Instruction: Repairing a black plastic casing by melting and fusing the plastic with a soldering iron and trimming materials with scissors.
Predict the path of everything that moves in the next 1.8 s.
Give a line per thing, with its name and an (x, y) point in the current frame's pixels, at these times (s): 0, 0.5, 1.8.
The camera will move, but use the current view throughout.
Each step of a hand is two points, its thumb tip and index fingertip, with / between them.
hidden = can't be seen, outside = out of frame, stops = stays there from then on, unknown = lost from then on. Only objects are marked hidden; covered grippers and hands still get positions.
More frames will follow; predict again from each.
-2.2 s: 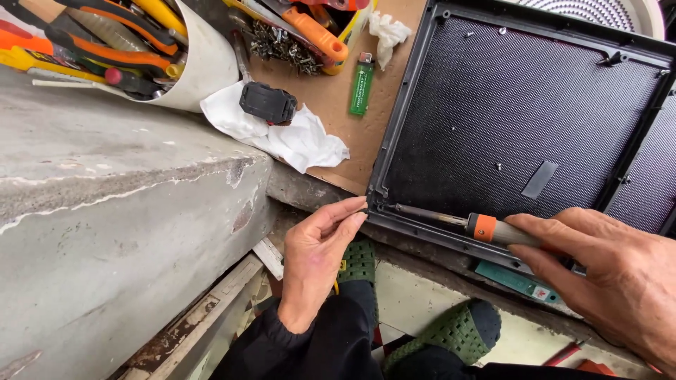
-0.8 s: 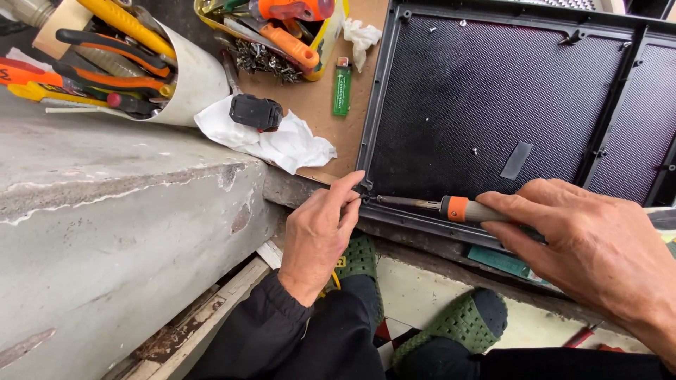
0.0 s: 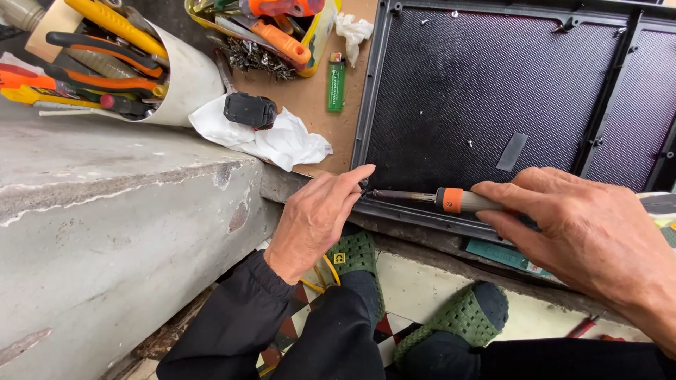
left hand: (352, 193)/(370, 167) (356, 207)/(370, 170) (357, 193)/(357, 190)

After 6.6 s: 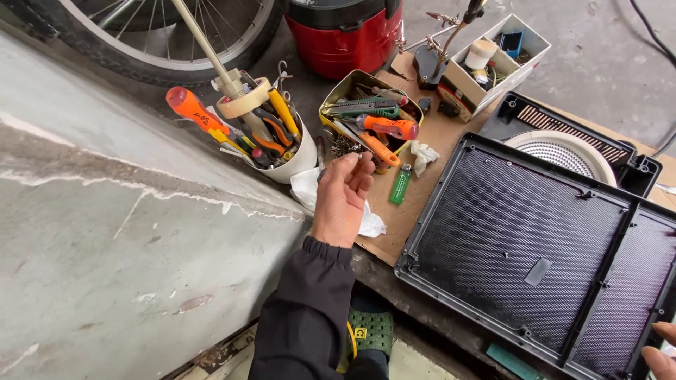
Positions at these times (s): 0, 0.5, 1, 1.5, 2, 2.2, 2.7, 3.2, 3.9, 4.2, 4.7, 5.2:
small silver screw: (359, 156) (371, 180) (382, 214) (388, 262) (394, 307) (392, 309) (410, 306) (421, 307) (431, 310) (434, 307) (411, 304) (419, 292)
left hand: (354, 158)/(354, 155) (364, 189)/(375, 172) (377, 220)/(388, 206) (394, 299)/(390, 308) (393, 291)/(395, 305) (391, 293)/(388, 308) (349, 162)/(352, 156) (347, 150)/(351, 153) (365, 207)/(365, 207) (398, 285)/(404, 280) (402, 300)/(407, 305) (385, 271)/(386, 265)

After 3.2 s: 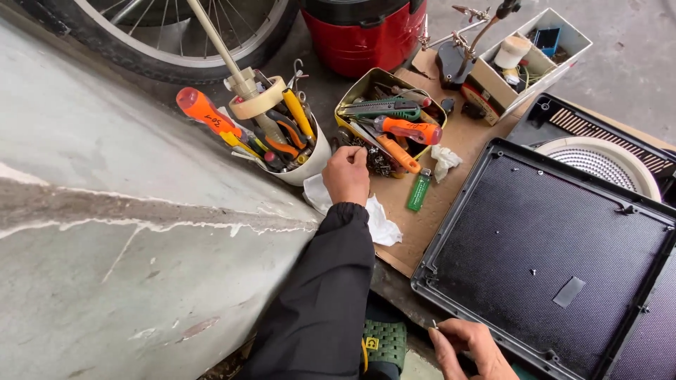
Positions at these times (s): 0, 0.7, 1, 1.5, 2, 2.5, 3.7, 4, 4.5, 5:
small silver screw: (434, 323) (444, 327) (448, 324) (424, 319) (432, 306) (424, 287) (425, 282) (427, 282) hidden hidden
small silver screw: hidden hidden hidden (420, 315) hidden hidden hidden hidden hidden (493, 305)
left hand: (360, 151)/(364, 154) (378, 215)/(377, 215) (411, 298)/(416, 292) (413, 313)/(419, 318) (396, 282)/(397, 274) (409, 292)/(413, 269) (413, 291)/(412, 270) (423, 294)/(426, 276) (426, 287)/(426, 280) (425, 287)/(426, 281)
right hand: (433, 333)/(434, 329) (440, 332)/(442, 340) (450, 332)/(451, 333) (425, 335)/(425, 319) (434, 317)/(434, 308) (428, 293)/(428, 286) (462, 316)/(465, 309) (462, 314)/(462, 318) (483, 296)/(473, 287) (501, 300)/(490, 290)

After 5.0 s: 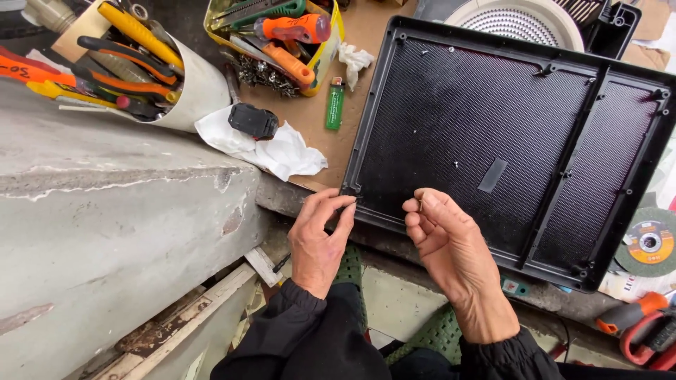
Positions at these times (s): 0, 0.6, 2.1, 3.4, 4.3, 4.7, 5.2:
small silver screw: hidden hidden (311, 147) (321, 125) stops
small silver screw: (419, 205) (428, 206) (358, 198) hidden hidden hidden hidden
left hand: (350, 205)/(351, 197) (354, 201)/(352, 197) (316, 147)/(311, 135) (341, 221)/(331, 192) (355, 229)/(347, 197) (355, 229)/(349, 198) (367, 225)/(354, 193)
right hand: (425, 197)/(416, 190) (448, 198)/(415, 182) (359, 205)/(358, 195) (351, 215)/(344, 201) (350, 210)/(350, 205) (349, 212)/(348, 205) (362, 206)/(364, 201)

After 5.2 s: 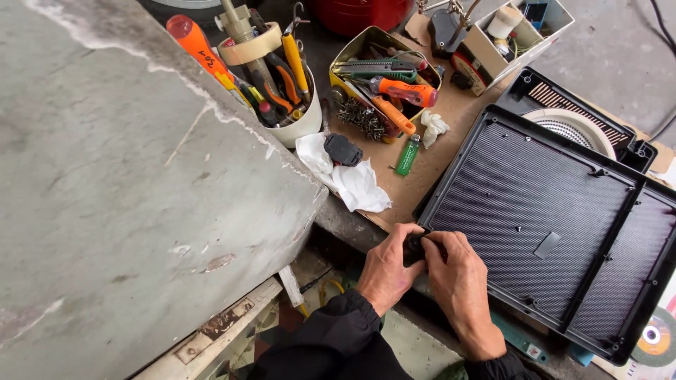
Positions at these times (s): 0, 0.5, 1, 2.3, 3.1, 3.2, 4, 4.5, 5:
small silver screw: hidden hidden (427, 242) (441, 243) (444, 248) (445, 248) (447, 247) (442, 245) hidden
left hand: (426, 262)/(421, 231) (428, 262)/(420, 233) (430, 265)/(420, 234) (430, 252)/(431, 244) (426, 256)/(428, 249) (426, 256)/(428, 248) (431, 256)/(431, 248) (426, 254)/(427, 247) (398, 218)/(395, 214)
right hand: (427, 244)/(425, 240) (425, 243)/(428, 247) (443, 252)/(426, 240) (449, 255)/(432, 244) (486, 247)/(465, 240) (485, 248)/(465, 241) (485, 250)/(464, 241) (486, 247)/(465, 241) (479, 246)/(462, 239)

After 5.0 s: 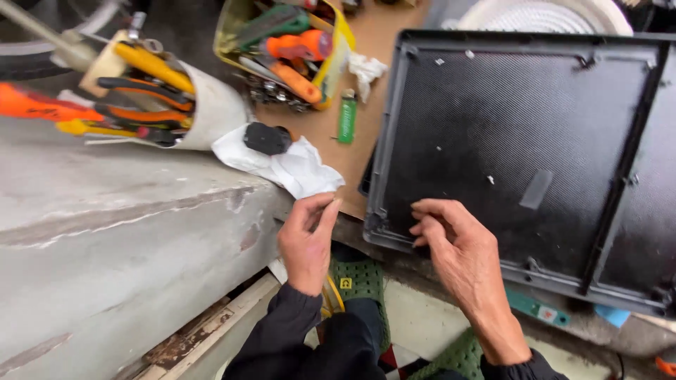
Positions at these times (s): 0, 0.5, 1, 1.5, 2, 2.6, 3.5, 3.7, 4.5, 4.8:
small silver screw: (333, 138) (333, 138) (349, 178) (371, 231) (379, 232) (384, 232) hidden hidden hidden hidden
small black plastic piece: hidden hidden hidden hidden hidden hidden (385, 220) (384, 220) (401, 221) (399, 220)
left hand: (336, 204)/(333, 199) (337, 144)/(332, 131) (325, 139)/(320, 141) (366, 236)/(372, 218) (375, 234)/(382, 211) (379, 236)/(385, 212) (376, 234)/(380, 212) stops
right hand: (428, 219)/(410, 213) (427, 217)/(411, 210) (424, 218)/(410, 206) (421, 223)/(409, 208) (406, 225)/(398, 214) (407, 226)/(399, 217) (393, 231)/(386, 225) (393, 230)/(385, 226) (409, 223)/(404, 208) (403, 224)/(402, 207)

